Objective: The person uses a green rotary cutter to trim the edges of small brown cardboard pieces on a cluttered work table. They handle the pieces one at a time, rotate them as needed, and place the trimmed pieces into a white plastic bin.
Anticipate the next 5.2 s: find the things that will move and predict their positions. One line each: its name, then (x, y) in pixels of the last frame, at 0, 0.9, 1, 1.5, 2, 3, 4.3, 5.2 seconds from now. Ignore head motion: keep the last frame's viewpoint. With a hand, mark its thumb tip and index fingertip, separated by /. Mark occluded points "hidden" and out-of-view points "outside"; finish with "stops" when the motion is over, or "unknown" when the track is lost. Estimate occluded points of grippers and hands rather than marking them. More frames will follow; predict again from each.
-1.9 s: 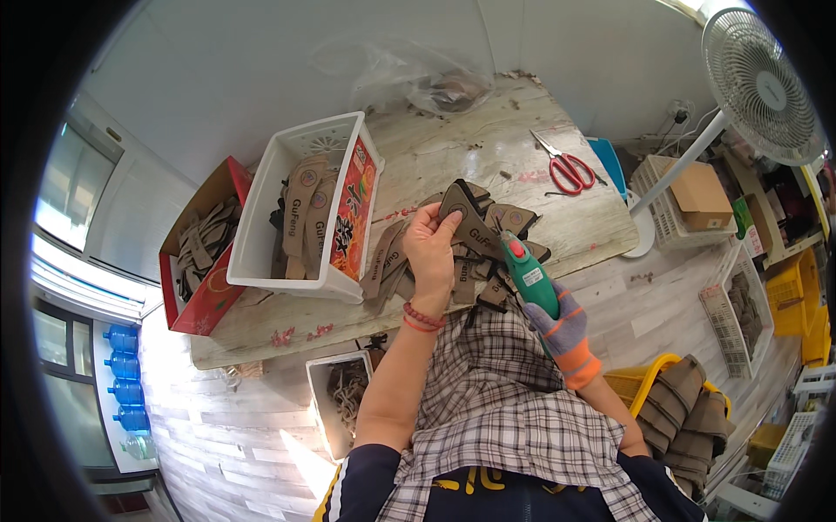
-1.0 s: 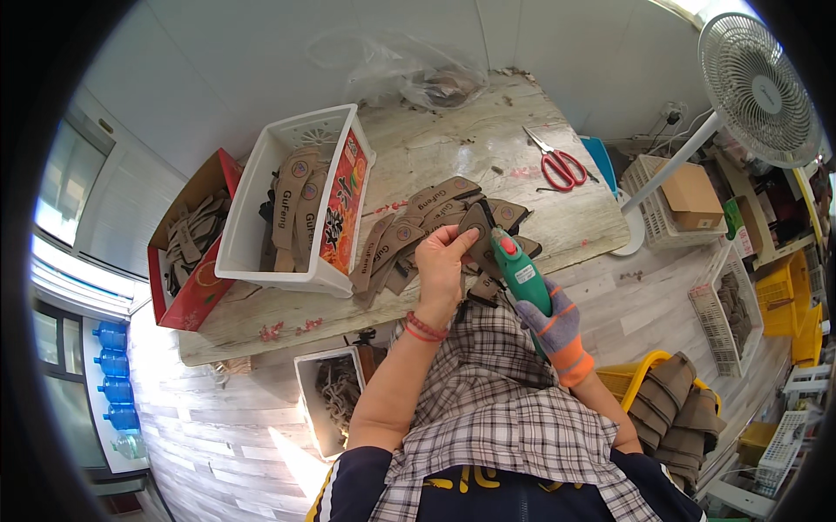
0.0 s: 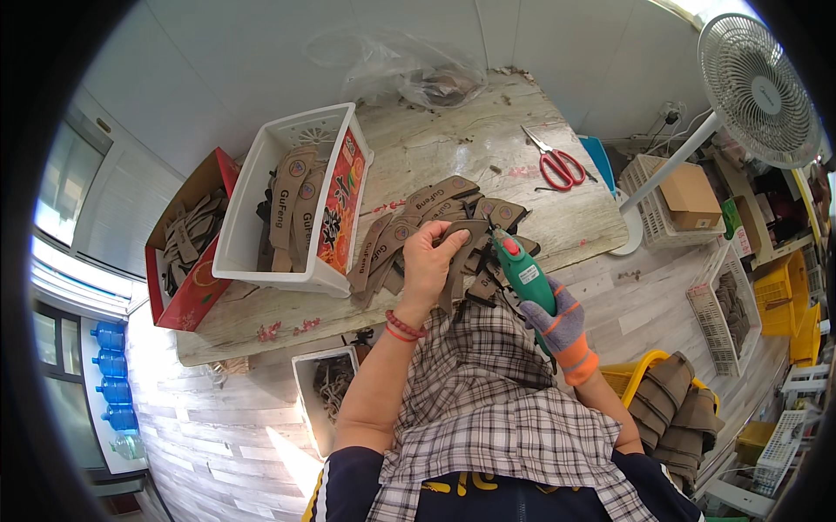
brown GuFeng piece: (456, 258) (435, 248) (434, 248) (415, 261) (376, 246) (376, 246) (376, 246) hidden
brown GuFeng piece: (438, 196) (438, 196) (438, 196) (438, 196) (446, 192) (483, 218) (449, 230) (377, 250)
left hand: (462, 233)/(464, 231) (453, 244)/(449, 240) (455, 248)/(450, 241) (426, 245)/(422, 247) (450, 188)/(445, 180) (475, 212)/(472, 206) (452, 224)/(453, 218) (445, 225)/(445, 206)

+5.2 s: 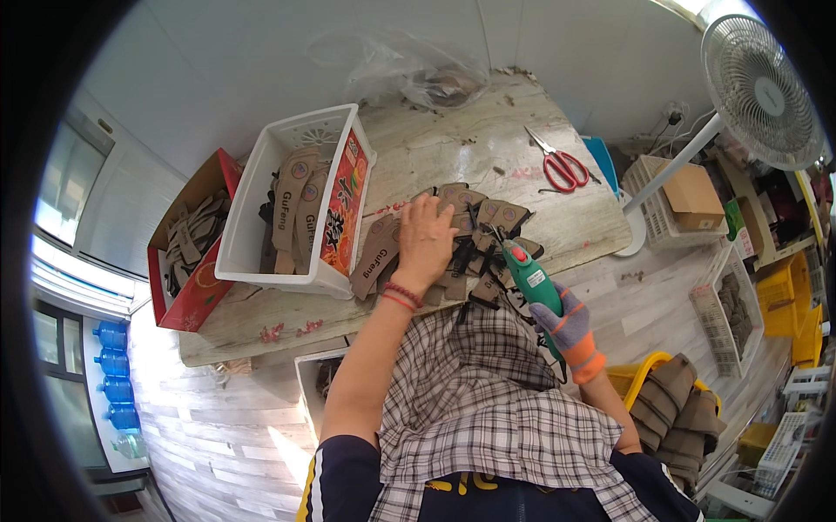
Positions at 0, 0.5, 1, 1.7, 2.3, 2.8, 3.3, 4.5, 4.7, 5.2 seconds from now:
green rotary cutter: (532, 278) (533, 266) (529, 267) (533, 267) (535, 273) (532, 278) (535, 273) (532, 263) stops
brown GuFeng piece: hidden (464, 196) (490, 217) (501, 254) (467, 251) (455, 238) (382, 250) stops
brown GuFeng piece: hidden hidden hidden hidden hidden hidden hidden (497, 223) (501, 234) (488, 260)
brown GuFeng piece with black patch: hidden (484, 160) (541, 225) stops
left hand: (448, 226)/(448, 208) (463, 191)/(459, 183) (476, 203)/(473, 203) (488, 241)/(487, 239) (461, 228)/(464, 222) (458, 228)/(459, 223) (440, 209)/(433, 198) (485, 212)/(486, 209) (491, 224)/(492, 220) (483, 234)/(488, 230)
right hand: (532, 307)/(540, 288) (527, 295)/(540, 275) (523, 296)/(535, 275) (529, 296)/(537, 275) (531, 303)/(541, 281) (530, 309)/(538, 283) (532, 302)/(541, 283) (525, 294)/(534, 275) (525, 292)/(535, 273) (535, 293)/(541, 269)

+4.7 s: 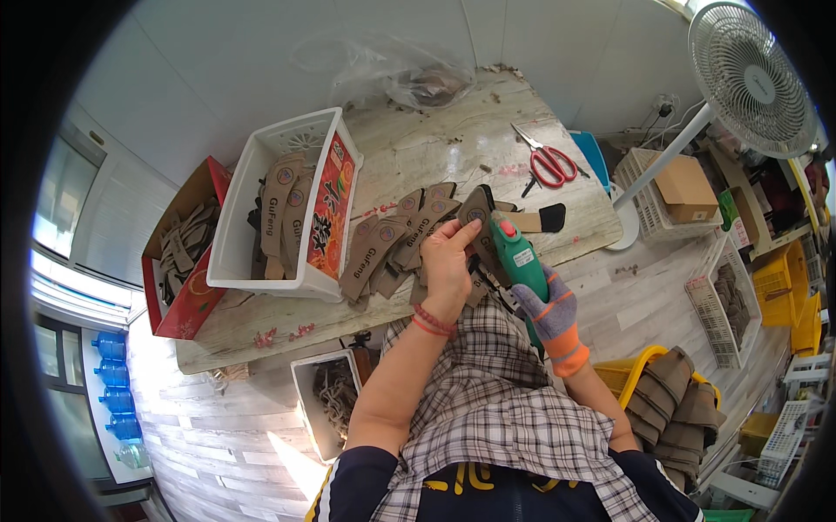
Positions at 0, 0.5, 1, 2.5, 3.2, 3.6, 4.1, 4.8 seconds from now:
green rotary cutter: (521, 257) (526, 258) (527, 265) (515, 276) (514, 262) (516, 266) (521, 259) (524, 265)
brown GuFeng piece: (483, 232) (471, 258) (450, 241) (368, 257) stops
brown GuFeng piece: hidden hidden hidden hidden (462, 213) (474, 222) (487, 251) (450, 248)
left hand: (477, 222)/(478, 218) (469, 232)/(474, 229) (455, 224)/(460, 224) (421, 212)/(407, 208) (447, 195)/(448, 195) (465, 209)/(464, 210) (480, 236)/(480, 235) (454, 223)/(459, 224)

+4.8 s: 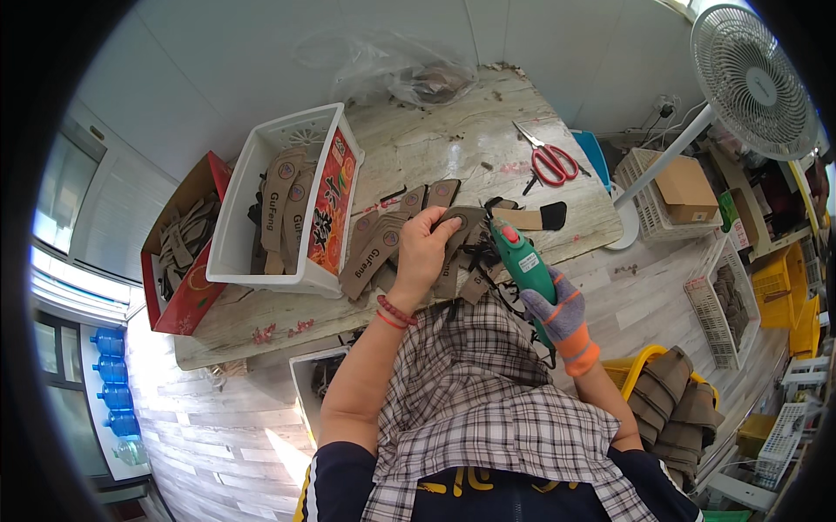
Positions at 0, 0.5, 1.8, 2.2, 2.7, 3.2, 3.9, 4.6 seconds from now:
brown GuFeng piece: (452, 244) (399, 235) (372, 245) (372, 245) (372, 245) (372, 245) hidden hidden
brown GuFeng piece with black patch: (529, 219) (529, 219) (474, 207) (487, 222) (496, 248) (460, 246) (437, 225) (443, 226)
left hand: (456, 220)/(460, 220) (410, 225)/(408, 218) (460, 201)/(462, 196) (478, 218)/(479, 214) (484, 239)/(486, 232) (460, 227)/(465, 220) (445, 216)/(448, 210) (431, 238)/(430, 232)

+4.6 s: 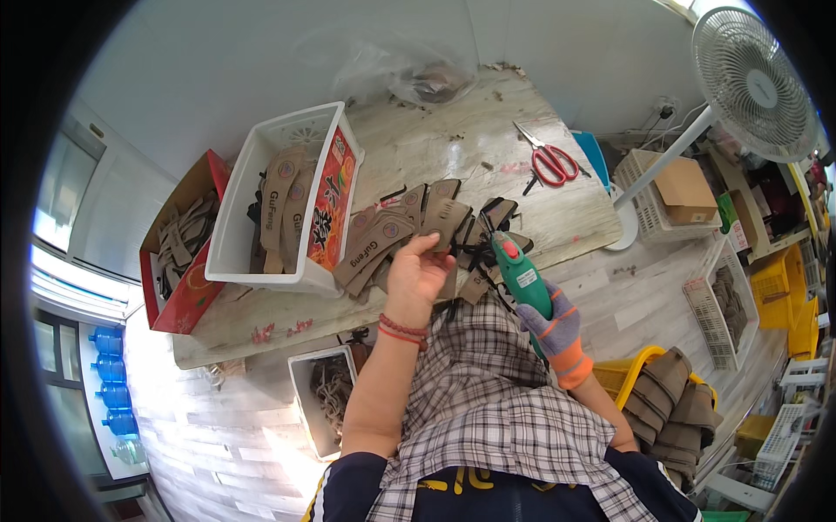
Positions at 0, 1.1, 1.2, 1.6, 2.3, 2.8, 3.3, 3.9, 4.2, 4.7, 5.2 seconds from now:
brown GuFeng piece with black patch: (443, 226) (449, 226) (448, 228) (362, 240) (375, 251) (375, 251) (375, 251) (375, 251) (375, 251) (375, 251) hidden
brown GuFeng piece: hidden hidden hidden (438, 213) (448, 196) (476, 218) (489, 237) (470, 250) (457, 247) (451, 244) (377, 250)
left hand: (431, 238)/(430, 231) (465, 246)/(465, 235) (469, 251)/(468, 242) (386, 237)/(387, 235) (445, 191)/(438, 183) (461, 203)/(458, 199) (481, 227)/(479, 224) (462, 226)/(465, 220) (456, 221)/(459, 215) (445, 216)/(447, 212) (422, 224)/(415, 216)
right hand: (518, 308)/(528, 284) (510, 316)/(520, 289) (510, 314)/(521, 287) (527, 307)/(535, 284) (523, 299)/(534, 279) (511, 295)/(522, 273) (518, 292)/(529, 270) (528, 295)/(536, 272) (528, 296)/(535, 274) (523, 306)/(532, 278) (527, 303)/(535, 282)

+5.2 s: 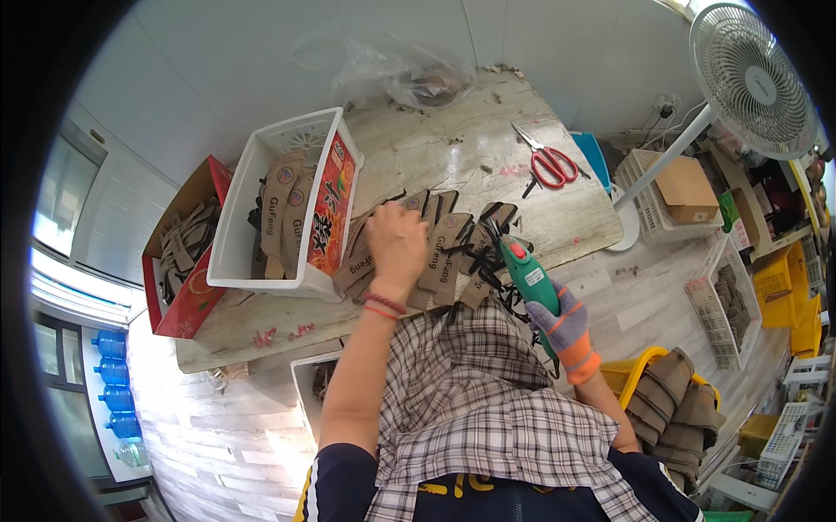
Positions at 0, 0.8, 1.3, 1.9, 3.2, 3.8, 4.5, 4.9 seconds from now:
brown GuFeng piece: (445, 245) (478, 227) (494, 247) (466, 258) (366, 269) stops
brown GuFeng piece: hidden hidden hidden hidden (449, 263) (457, 233) (482, 248) (490, 270)
left hand: (422, 228)/(415, 220) (464, 214)/(464, 212) (485, 237)/(486, 233) (463, 237)/(469, 232) (425, 239)/(419, 223) (447, 223)/(439, 222) (467, 238)/(458, 235) (475, 249)/(468, 247)

